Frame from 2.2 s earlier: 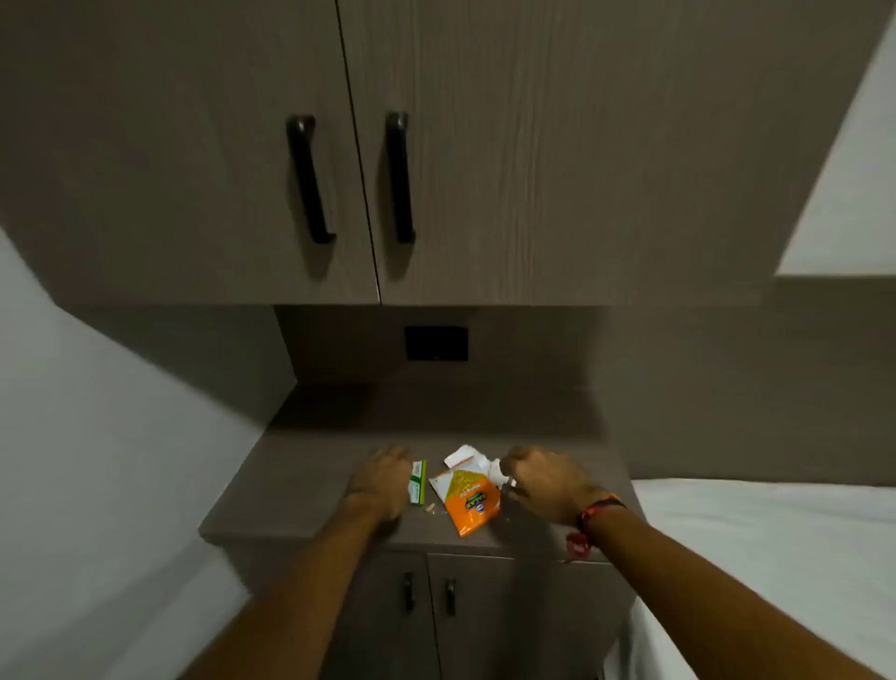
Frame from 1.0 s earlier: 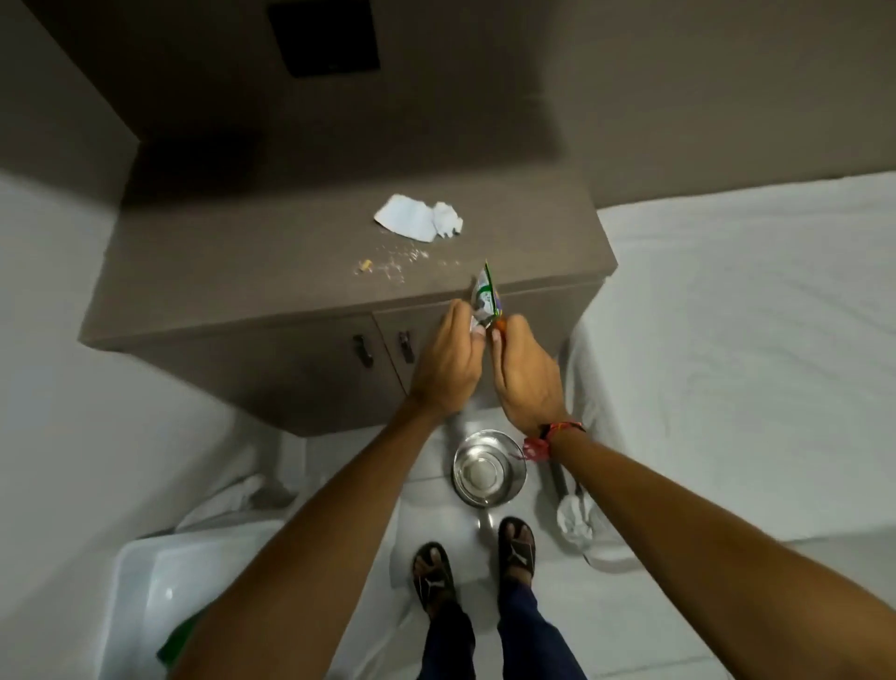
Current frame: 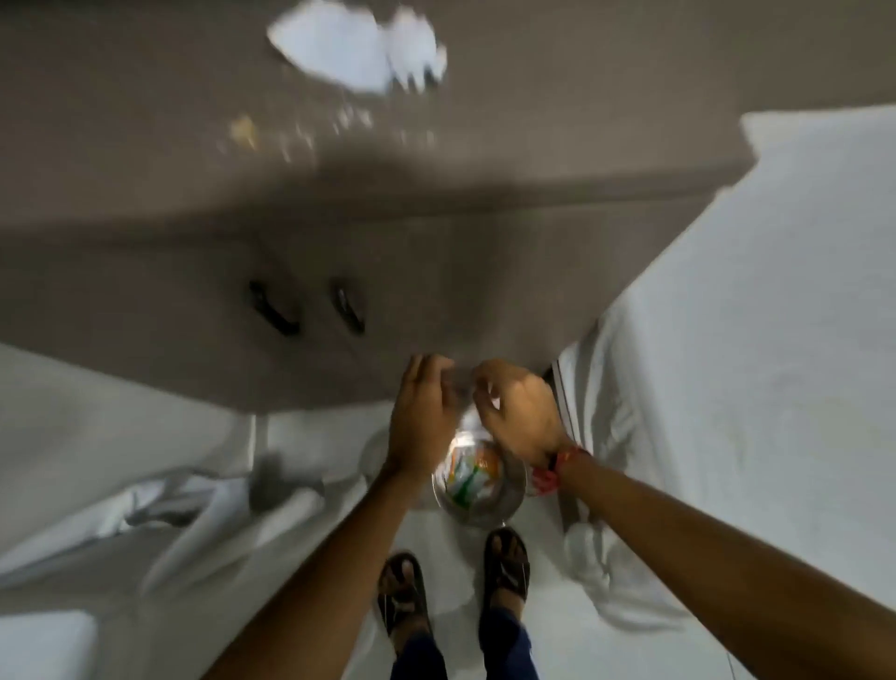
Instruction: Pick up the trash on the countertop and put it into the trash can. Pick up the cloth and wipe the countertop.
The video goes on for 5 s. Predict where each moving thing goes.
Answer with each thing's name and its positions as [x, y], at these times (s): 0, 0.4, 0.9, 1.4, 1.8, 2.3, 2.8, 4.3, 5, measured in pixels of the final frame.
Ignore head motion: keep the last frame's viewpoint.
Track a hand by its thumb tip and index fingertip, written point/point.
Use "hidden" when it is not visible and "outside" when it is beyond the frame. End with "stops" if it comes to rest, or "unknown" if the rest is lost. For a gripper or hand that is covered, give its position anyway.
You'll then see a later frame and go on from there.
flat white paper scrap: [330, 45] [330, 45] [330, 45] [330, 45] [330, 45] [330, 45] hidden [450, 451] hidden
crumpled white tissue: [412, 48] [412, 48] [412, 48] [412, 48] [412, 48] [412, 48] hidden [509, 461] hidden
small orange food scrap: [244, 132] [243, 130] [243, 127] [344, 117] [398, 121] [462, 392] hidden hidden hidden
small white stick: [440, 62] [440, 62] [440, 62] [440, 62] [480, 247] [510, 385] hidden hidden hidden
left hand: [445, 379]/[451, 371] [273, 89]/[272, 86] [206, 114]/[223, 130] [310, 100]/[323, 117] [394, 125]/[407, 119] [463, 399]/[466, 397] [446, 468]/[453, 463] [443, 458]/[447, 447] [392, 444]/[395, 434]
right hand: [482, 386]/[475, 382] [426, 32]/[416, 15] [430, 77]/[450, 71] [421, 110]/[451, 58] [457, 99]/[446, 101] [507, 392]/[497, 387] [506, 465]/[508, 465] [500, 466]/[504, 458] [437, 466]/[428, 451]

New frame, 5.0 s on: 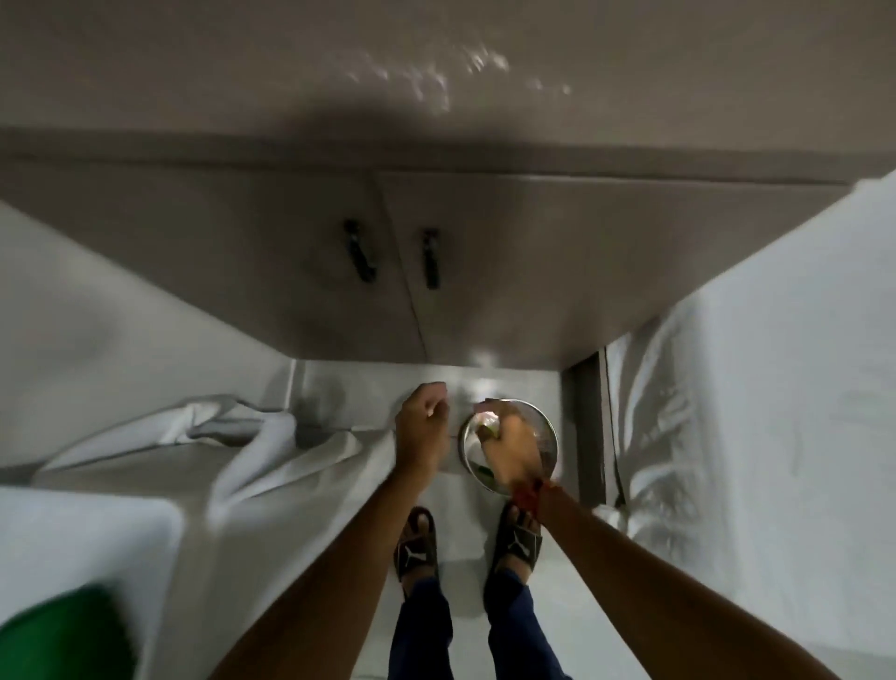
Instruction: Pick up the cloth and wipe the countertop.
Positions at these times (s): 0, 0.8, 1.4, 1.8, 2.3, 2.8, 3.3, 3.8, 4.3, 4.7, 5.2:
green cloth: [67, 638] [62, 666] [32, 515] [432, 408] [438, 460] [458, 432] [419, 192] [259, 31] [561, 112] [511, 324] outside
steel trash can: [508, 446] [508, 446] [508, 446] [508, 446] [508, 446] [515, 430] [540, 357] [498, 367] [519, 348] [531, 346] [521, 347]
left hand: [445, 404]/[448, 395] outside outside [404, 478]/[445, 394] [434, 462]/[437, 430] [458, 430]/[450, 409] [405, 100]/[422, 134] [293, 34]/outside [592, 149]/[635, 50] [498, 373]/[573, 307] [343, 20]/outside
right hand: [485, 431]/[477, 416] outside [195, 529]/[157, 469] [477, 468]/[474, 416] [491, 490]/[498, 456] [514, 514]/[520, 507] [592, 498]/[576, 453] [558, 510]/[542, 467] [566, 494]/[568, 465] [580, 502]/[583, 477] [571, 465]/[563, 429]

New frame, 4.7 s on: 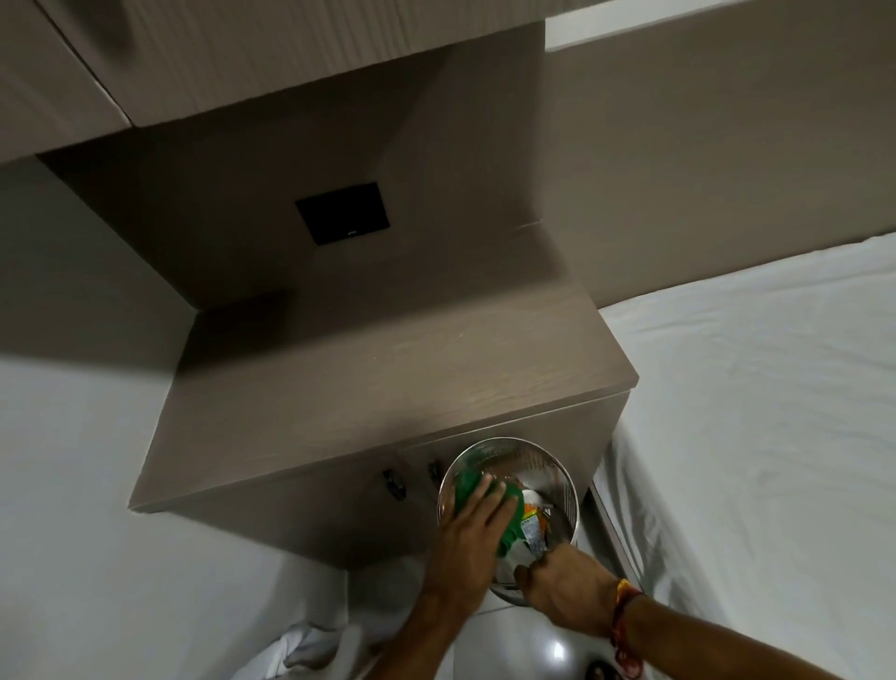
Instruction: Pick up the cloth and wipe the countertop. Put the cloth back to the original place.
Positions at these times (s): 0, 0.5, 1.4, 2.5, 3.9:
green cloth: [490, 508] [350, 365] [491, 467] [468, 592] outside
steel trash can: [510, 516] [506, 516] [517, 518] [542, 557] outside
left hand: [489, 543]/[514, 493] [369, 389]/[353, 349] [489, 512]/[517, 487] [463, 627]/[477, 593] outside
right hand: [555, 614]/[548, 596] [553, 592]/[538, 568] [523, 583]/[529, 577] [543, 610]/[545, 602] outside

